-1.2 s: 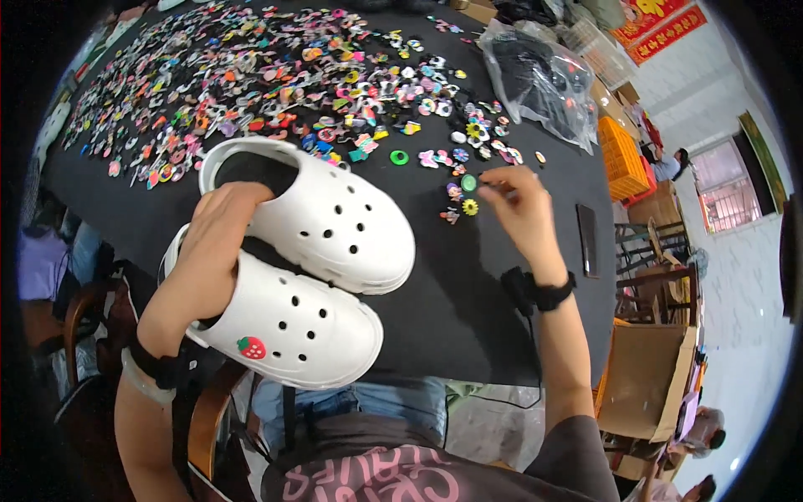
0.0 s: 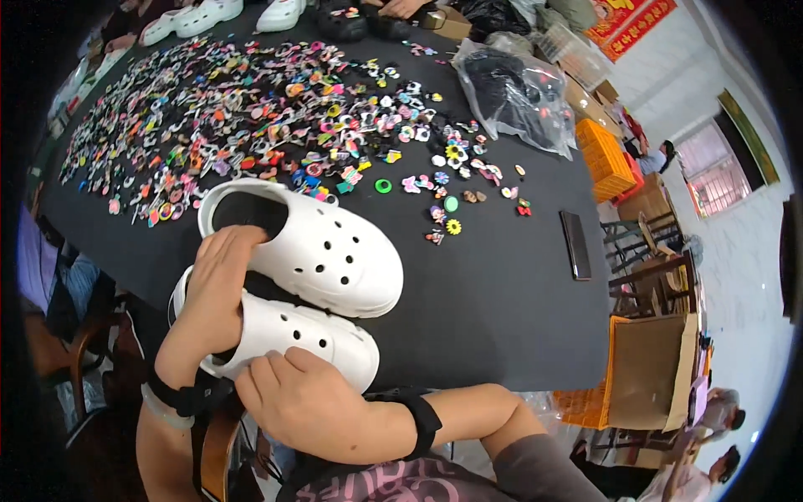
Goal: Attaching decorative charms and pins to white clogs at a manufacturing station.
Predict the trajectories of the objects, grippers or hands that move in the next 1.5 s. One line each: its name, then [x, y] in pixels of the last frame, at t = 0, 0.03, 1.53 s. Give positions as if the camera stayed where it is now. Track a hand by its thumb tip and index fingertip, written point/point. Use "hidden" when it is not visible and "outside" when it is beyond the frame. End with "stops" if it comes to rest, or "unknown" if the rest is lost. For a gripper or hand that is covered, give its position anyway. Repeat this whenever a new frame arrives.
right hand: [272, 402]/[267, 384] [272, 401]/[269, 383] [473, 206]/[474, 196]

